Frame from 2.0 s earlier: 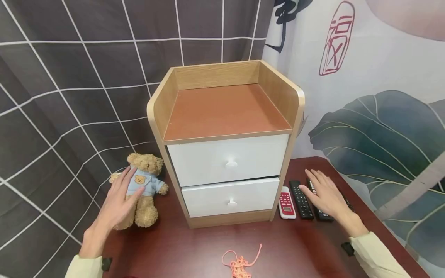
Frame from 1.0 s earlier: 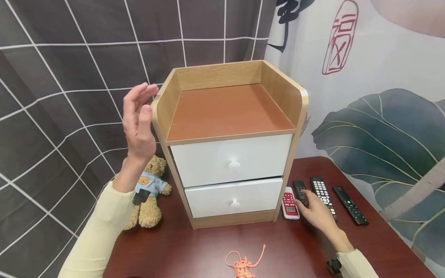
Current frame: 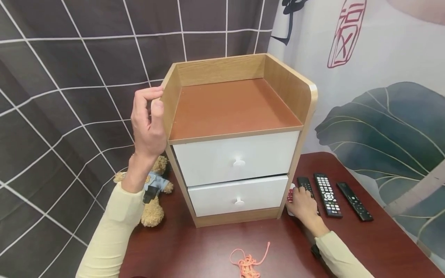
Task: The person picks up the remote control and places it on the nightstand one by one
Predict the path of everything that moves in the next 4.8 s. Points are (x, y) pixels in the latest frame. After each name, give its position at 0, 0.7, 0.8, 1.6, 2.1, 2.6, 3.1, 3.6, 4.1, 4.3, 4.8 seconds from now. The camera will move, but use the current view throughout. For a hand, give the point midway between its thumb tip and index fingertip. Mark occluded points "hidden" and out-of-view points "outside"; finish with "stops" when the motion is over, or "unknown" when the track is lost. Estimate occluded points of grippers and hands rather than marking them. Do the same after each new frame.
white and red remote control: (291, 198) (295, 193) (300, 195) (288, 245) (242, 249) (202, 170) (201, 104) (196, 118) (190, 118) (191, 114) (191, 114)
right hand: (295, 197) (298, 194) (303, 195) (288, 251) (246, 255) (205, 179) (196, 98) (182, 104) (181, 100) (183, 101) (170, 205)

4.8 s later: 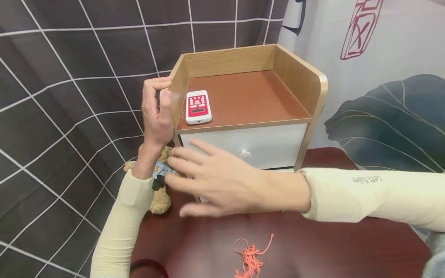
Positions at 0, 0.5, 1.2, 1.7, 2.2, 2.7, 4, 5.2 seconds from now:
black remote with small buttons: (306, 189) (306, 189) (306, 189) (306, 189) (306, 189) (306, 189) (307, 188) (319, 217)
right hand: (176, 195) (199, 273) (229, 274) (243, 265) (276, 243) (298, 215) (315, 188) (325, 223)

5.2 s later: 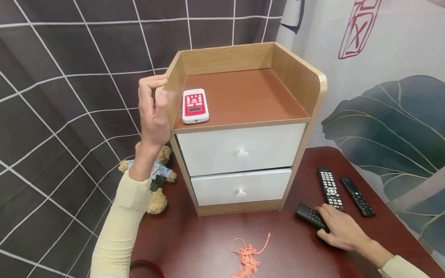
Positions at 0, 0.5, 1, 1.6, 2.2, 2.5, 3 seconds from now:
black remote with small buttons: (316, 219) (297, 232) (274, 248) (248, 249) (223, 230) (220, 205) (215, 155)
right hand: (321, 222) (302, 234) (277, 250) (252, 252) (231, 231) (228, 209) (221, 159)

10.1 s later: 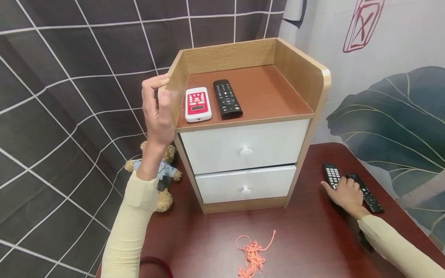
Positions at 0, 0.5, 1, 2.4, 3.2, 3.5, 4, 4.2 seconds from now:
black remote with white buttons: (335, 182) (334, 181) (335, 182) (287, 227) (252, 235) (248, 220) (243, 170) (241, 143)
right hand: (338, 183) (342, 183) (341, 183) (289, 241) (251, 251) (248, 235) (235, 172) (229, 141)

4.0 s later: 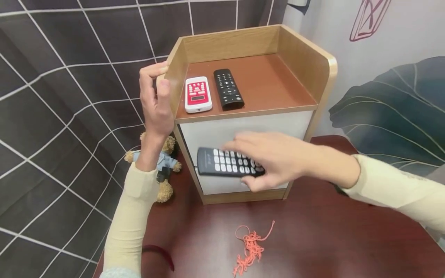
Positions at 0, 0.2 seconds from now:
black remote with white buttons: (245, 164) (242, 136)
right hand: (235, 165) (230, 134)

